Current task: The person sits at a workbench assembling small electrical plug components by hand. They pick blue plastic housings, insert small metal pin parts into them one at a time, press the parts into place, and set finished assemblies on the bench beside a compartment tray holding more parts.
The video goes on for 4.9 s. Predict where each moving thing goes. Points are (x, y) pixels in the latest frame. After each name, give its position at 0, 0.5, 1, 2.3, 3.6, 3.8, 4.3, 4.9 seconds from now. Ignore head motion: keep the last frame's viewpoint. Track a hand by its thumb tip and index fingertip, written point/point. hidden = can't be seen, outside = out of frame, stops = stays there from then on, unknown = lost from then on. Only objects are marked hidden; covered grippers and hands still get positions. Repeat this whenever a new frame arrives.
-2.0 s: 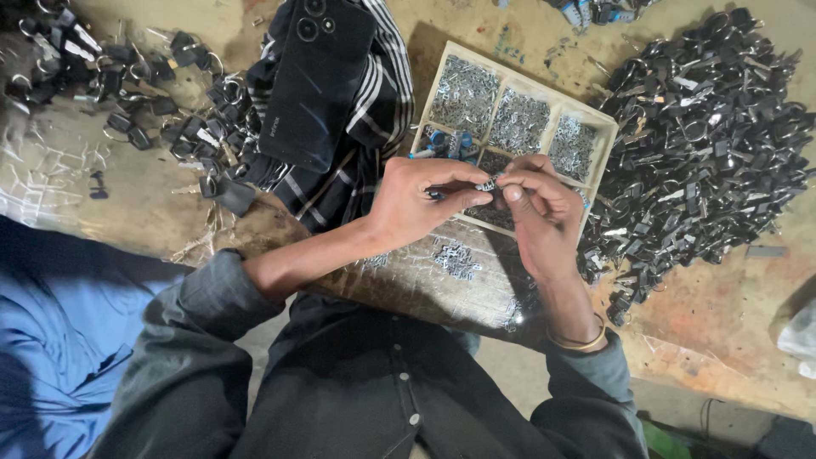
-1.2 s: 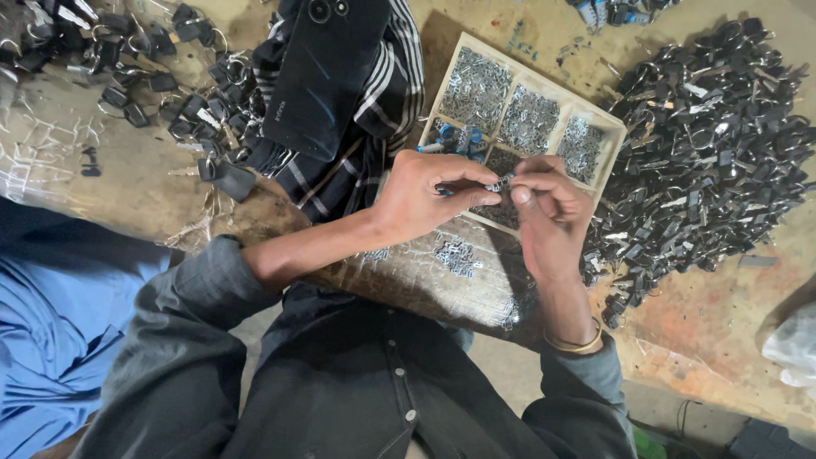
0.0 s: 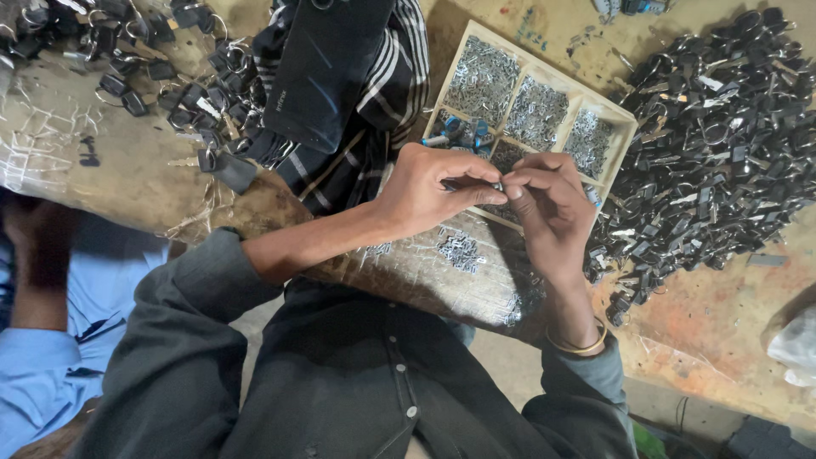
grey lock cylinder with blue cap: (498, 186) (501, 186) (516, 181) (517, 182) (507, 187) stops
left hand: (497, 198)/(494, 176) (497, 197)/(497, 178) (514, 194)/(518, 169) (528, 197)/(535, 168) (498, 197)/(502, 178) stops
right hand: (506, 189)/(510, 178) (512, 190)/(515, 179) (522, 182)/(531, 176) (567, 180)/(570, 168) (518, 196)/(520, 178) (514, 195)/(515, 177) stops

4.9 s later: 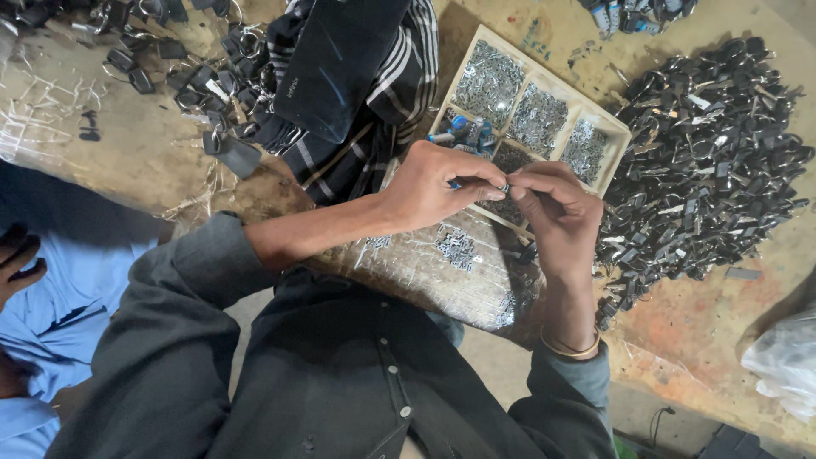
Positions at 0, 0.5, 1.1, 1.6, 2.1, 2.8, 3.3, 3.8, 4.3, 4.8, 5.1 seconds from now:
grey lock cylinder with blue cap: (505, 189) (511, 185) (513, 185) (510, 186) (513, 182) (459, 266) (421, 301) (422, 301) (421, 306) (409, 295) (383, 282)
left hand: (497, 198)/(503, 181) (498, 196)/(502, 179) (498, 196)/(501, 181) (498, 197)/(499, 180) (498, 190)/(498, 177) (442, 272)/(442, 259) (408, 311)/(408, 300) (411, 313)/(410, 302) (413, 315)/(411, 305) (396, 305)/(393, 296) (372, 295)/(368, 288)
right hand: (513, 192)/(514, 178) (527, 191)/(531, 177) (531, 182)/(535, 179) (524, 184)/(522, 178) (553, 214)/(562, 196) (468, 329)/(474, 322) (436, 311)/(438, 304) (432, 304)/(436, 297) (433, 309)/(432, 302) (444, 283)/(442, 257) (403, 299)/(418, 273)

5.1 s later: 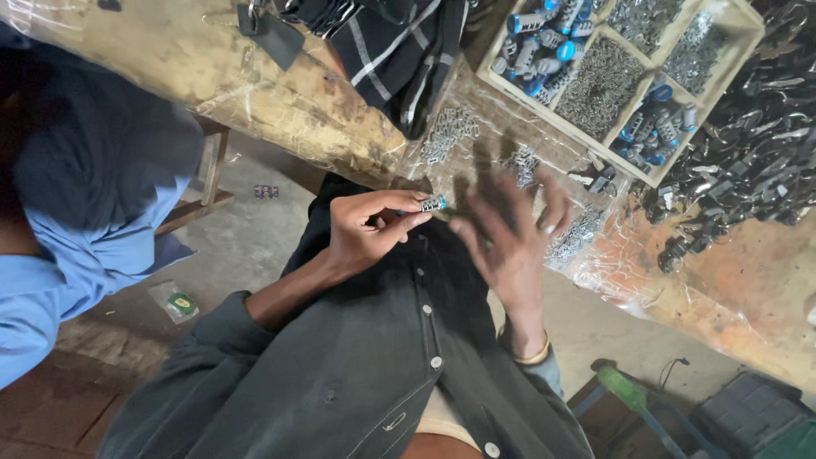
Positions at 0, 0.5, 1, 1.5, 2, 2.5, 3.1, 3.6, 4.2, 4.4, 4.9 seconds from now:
grey lock cylinder with blue cap: (433, 203) (471, 221) (473, 221) (471, 225) (470, 217) (470, 218) (429, 200) (466, 218) stops
left hand: (421, 216)/(416, 208) (461, 234)/(463, 214) (452, 231)/(461, 215) (456, 235)/(461, 219) (454, 230)/(456, 214) (456, 230)/(459, 213) (419, 213)/(417, 197) (453, 229)/(457, 212) stops
right hand: (454, 223)/(473, 194) (491, 236)/(493, 219) (479, 235)/(506, 204) (559, 225)/(584, 205) (507, 256)/(512, 250) (476, 230)/(492, 227) (458, 185)/(477, 157) (486, 243)/(492, 239) (473, 232)/(495, 225) (476, 231)/(500, 223) (505, 228)/(528, 204)

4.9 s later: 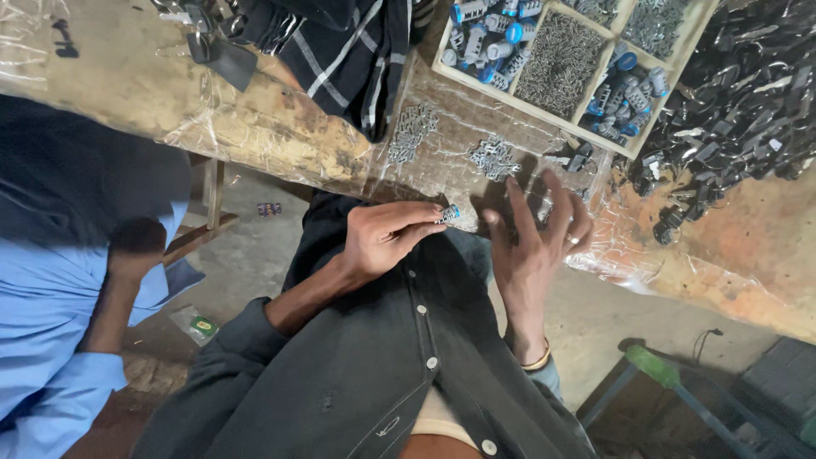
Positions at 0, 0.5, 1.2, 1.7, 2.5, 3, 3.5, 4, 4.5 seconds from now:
grey lock cylinder with blue cap: (446, 214) (447, 212) (450, 211) (454, 216) (445, 213) (445, 211) (447, 213) (463, 227) (453, 216)
left hand: (437, 226)/(435, 212) (437, 224)/(433, 207) (434, 226)/(436, 212) (435, 230)/(440, 219) (435, 229)/(434, 211) (436, 226)/(433, 208) (436, 226)/(436, 211) (450, 238)/(448, 225) (443, 230)/(439, 215)
right hand: (488, 219)/(506, 192) (491, 235)/(495, 222) (453, 225)/(467, 211) (456, 232)/(478, 216) (479, 225)/(517, 182) (468, 250)/(474, 248) (455, 226)/(476, 213) (506, 237)/(512, 222) (503, 245)/(515, 237)

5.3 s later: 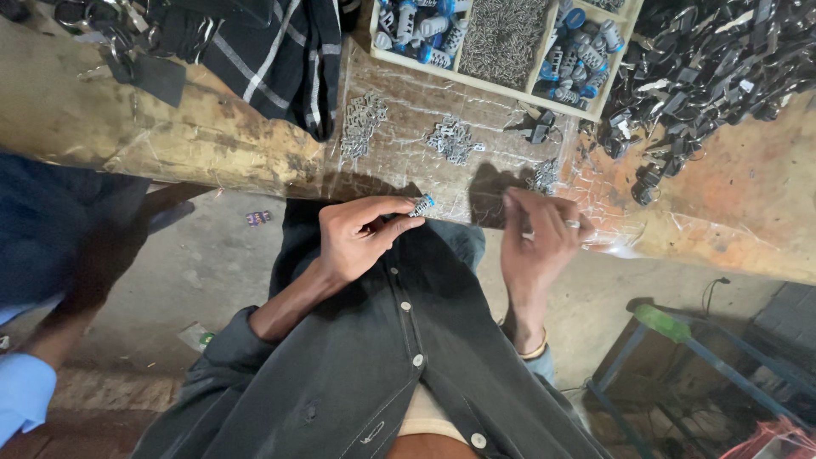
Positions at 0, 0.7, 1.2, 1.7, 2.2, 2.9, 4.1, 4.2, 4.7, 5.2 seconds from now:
grey lock cylinder with blue cap: (421, 205) (427, 207) (437, 233) (433, 208) (436, 213) hidden hidden hidden hidden hidden
grey lock cylinder with blue cap: hidden hidden hidden hidden hidden hidden hidden hidden (564, 19) (488, 21)
black-headed keys on a ring: (537, 125) (537, 125) (537, 125) (517, 206) (457, 209) hidden hidden hidden hidden hidden
left hand: (416, 221)/(407, 204) (412, 225)/(415, 213) (424, 239)/(437, 223) (431, 217)/(433, 199) (423, 217)/(424, 201) (421, 278)/(427, 245) (558, 64)/(575, 53) (566, 56)/(580, 51) (551, 26)/(555, 11) (477, 38)/(489, 5)
right hand: (510, 200)/(513, 194) (435, 230)/(453, 207) (461, 207)/(469, 202) (516, 202)/(528, 185) (455, 217)/(453, 199) (638, 73)/(656, 43) (645, 193)/(663, 192) (618, 190)/(630, 189) (529, 163)/(528, 145) (507, 54)/(518, 41)

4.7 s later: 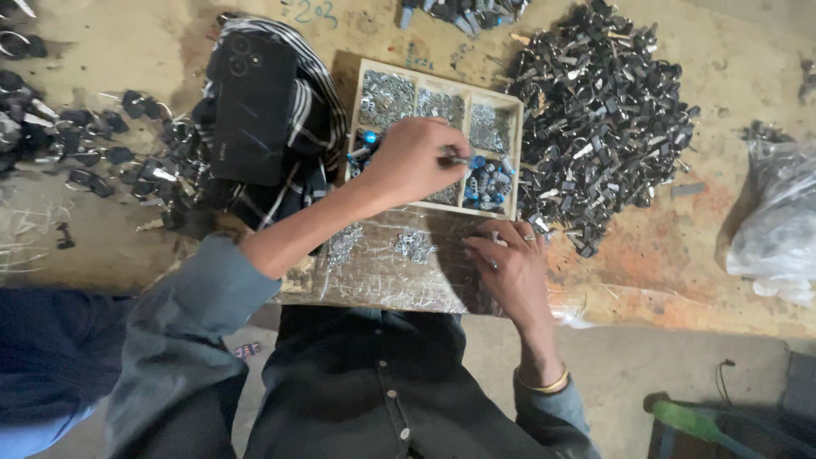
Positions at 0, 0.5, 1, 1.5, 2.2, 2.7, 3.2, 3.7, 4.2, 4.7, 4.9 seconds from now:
grey lock cylinder with blue cap: (469, 162) (421, 167) (424, 169) (418, 177) (426, 171) (420, 178) (425, 178) stops
left hand: (462, 166)/(462, 158) (416, 177)/(420, 159) (417, 179)/(417, 162) (420, 187)/(418, 168) stops
right hand: (473, 255)/(468, 242) (440, 185)/(446, 176) (442, 169)/(445, 163) (434, 178)/(432, 167) (443, 173)/(444, 164) (430, 179)/(428, 168) (439, 175)/(436, 167) (434, 183)/(430, 170) (447, 175)/(444, 168) (440, 174)/(440, 167) (439, 173)/(440, 166)

